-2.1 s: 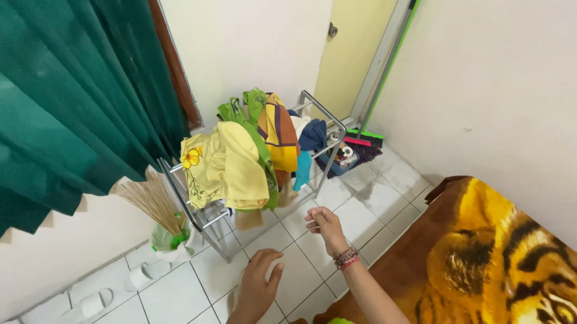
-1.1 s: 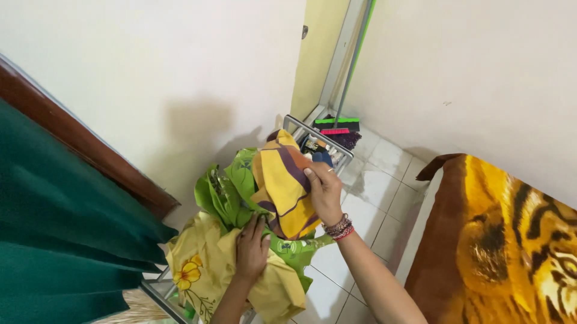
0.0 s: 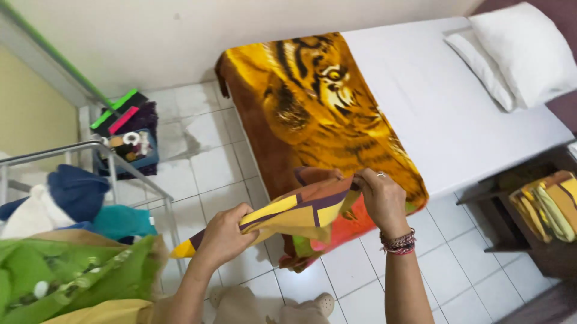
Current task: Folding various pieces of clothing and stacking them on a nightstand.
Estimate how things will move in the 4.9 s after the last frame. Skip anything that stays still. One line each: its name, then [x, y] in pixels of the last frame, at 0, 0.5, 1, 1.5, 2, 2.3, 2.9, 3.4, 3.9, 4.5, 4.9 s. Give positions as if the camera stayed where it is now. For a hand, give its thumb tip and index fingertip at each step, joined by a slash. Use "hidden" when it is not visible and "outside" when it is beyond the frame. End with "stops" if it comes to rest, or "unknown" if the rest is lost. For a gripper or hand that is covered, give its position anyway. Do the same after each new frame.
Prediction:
yellow and brown block-patterned cloth: [288, 214] [483, 220] [526, 243] [543, 188] [558, 144] [573, 128] [531, 122] [543, 117] [563, 129] [527, 118] [552, 105]
left hand: [258, 232]/[253, 221] [428, 206]/[422, 203] [564, 207]/[553, 206] [481, 170]/[484, 170] [509, 90]/[515, 86] [535, 82]/[536, 78] [507, 135]/[506, 135] [513, 128]/[509, 127] [545, 121]/[548, 115] [516, 95]/[519, 91] [508, 112]/[505, 111]
right hand: [357, 178]/[358, 176] [550, 236]/[555, 233] [522, 226]/[539, 212] outside outside outside [536, 135]/[530, 127] [552, 122]/[559, 122] [555, 111]/[555, 114] [538, 145]/[535, 144] outside

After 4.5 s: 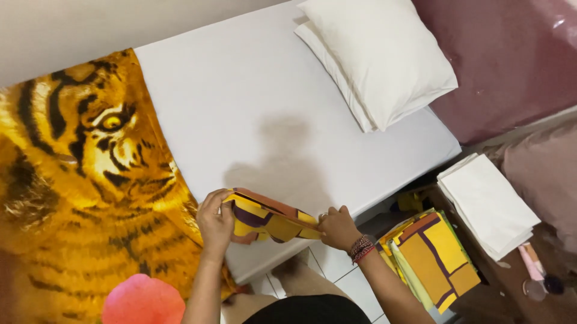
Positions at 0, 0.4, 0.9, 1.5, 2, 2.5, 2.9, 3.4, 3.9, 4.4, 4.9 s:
yellow and brown block-patterned cloth: [272, 219] [298, 201] [294, 155] [287, 163] [271, 160] [273, 193] [273, 188] [269, 183] [268, 183] [272, 194] [270, 196]
left hand: [226, 201]/[229, 193] [232, 220]/[234, 214] [241, 178]/[241, 174] [232, 166]/[232, 167] [236, 219]/[239, 211] [260, 234]/[255, 230] [246, 207]/[239, 206] [251, 216]/[247, 215] [248, 217]/[241, 213] [263, 206]/[252, 199] [276, 222]/[258, 213]
right hand: [322, 237]/[323, 233] [355, 173]/[357, 170] [359, 137]/[361, 133] [340, 128]/[342, 126] [348, 174]/[349, 171] [319, 213]/[319, 211] [281, 193]/[279, 184] [242, 191]/[233, 189] [244, 192]/[235, 186] [295, 194]/[296, 182] [304, 205]/[308, 191]

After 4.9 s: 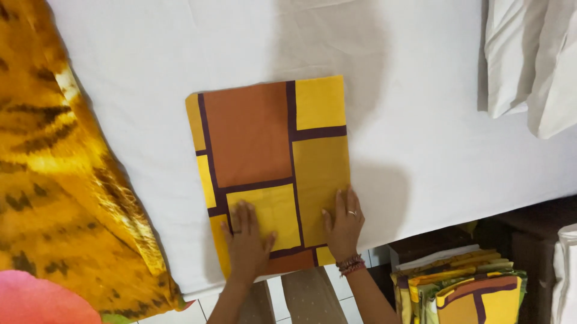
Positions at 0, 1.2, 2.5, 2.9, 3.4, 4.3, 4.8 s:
yellow and brown block-patterned cloth: [270, 177] [276, 182] [265, 135] [265, 135] [270, 139] [277, 172] [262, 149]
left hand: [269, 228]/[242, 205] [265, 210]/[259, 182] [235, 149]/[212, 134] [249, 143]/[231, 118] [247, 139]/[250, 104] [220, 186]/[217, 192] [171, 237]/[118, 230]
right hand: [323, 210]/[337, 189] [332, 220]/[340, 188] [315, 118]/[329, 100] [299, 124]/[304, 99] [322, 181]/[318, 175] [346, 165]/[347, 161] [428, 171]/[441, 158]

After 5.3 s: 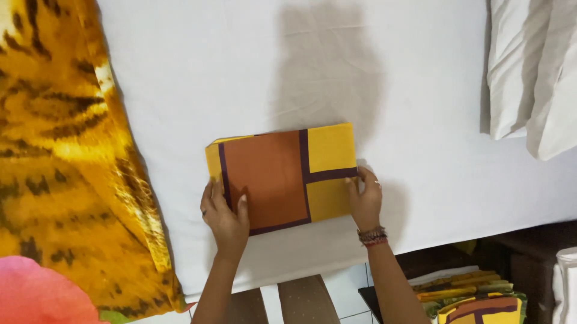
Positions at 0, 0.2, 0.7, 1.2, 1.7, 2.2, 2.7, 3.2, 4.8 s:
yellow and brown block-patterned cloth: [284, 178] [283, 181] [284, 182] [284, 177] [296, 212] [346, 246] outside outside hidden
left hand: [243, 198]/[216, 180] [256, 171]/[240, 146] [261, 191]/[237, 173] [254, 171]/[231, 148] [244, 219]/[233, 213] [310, 243]/[306, 237] outside/[487, 319] [472, 302]/[465, 296] unknown
right hand: [349, 179]/[361, 167] [333, 154]/[352, 134] [331, 162]/[346, 141] [323, 158]/[349, 138] [354, 211]/[363, 214] [393, 278]/[393, 277] outside outside unknown

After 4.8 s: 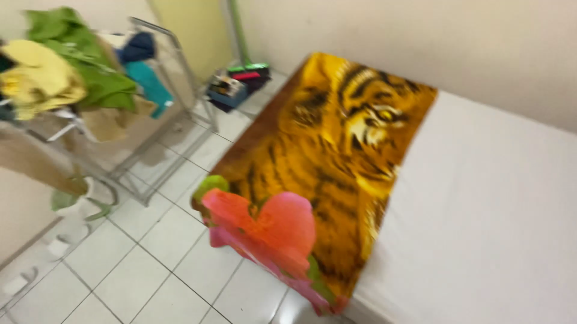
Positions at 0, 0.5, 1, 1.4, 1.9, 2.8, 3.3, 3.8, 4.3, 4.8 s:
green floral cloth: [83, 61] [83, 61] [83, 61] [83, 61] [88, 52] [83, 41] outside [103, 0] [114, 182] [39, 312]

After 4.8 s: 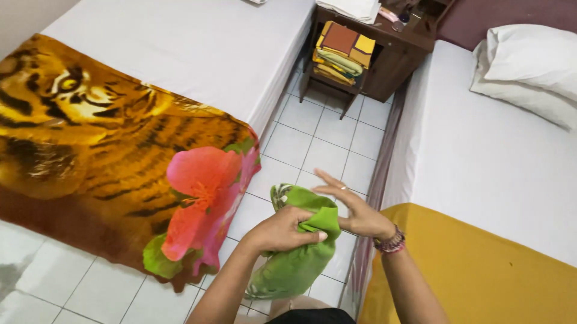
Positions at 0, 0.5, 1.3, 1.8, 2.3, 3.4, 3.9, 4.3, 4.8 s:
green floral cloth: [298, 248] [305, 191] [327, 84] [326, 57] [331, 22] [275, 30] [267, 20] [277, 4] outside
left hand: [323, 234]/[324, 224] [303, 144]/[302, 144] [322, 34]/[324, 20] outside outside outside outside outside outside
right hand: [328, 217]/[318, 190] [358, 166]/[355, 160] [338, 30]/[334, 34] outside outside outside outside outside outside

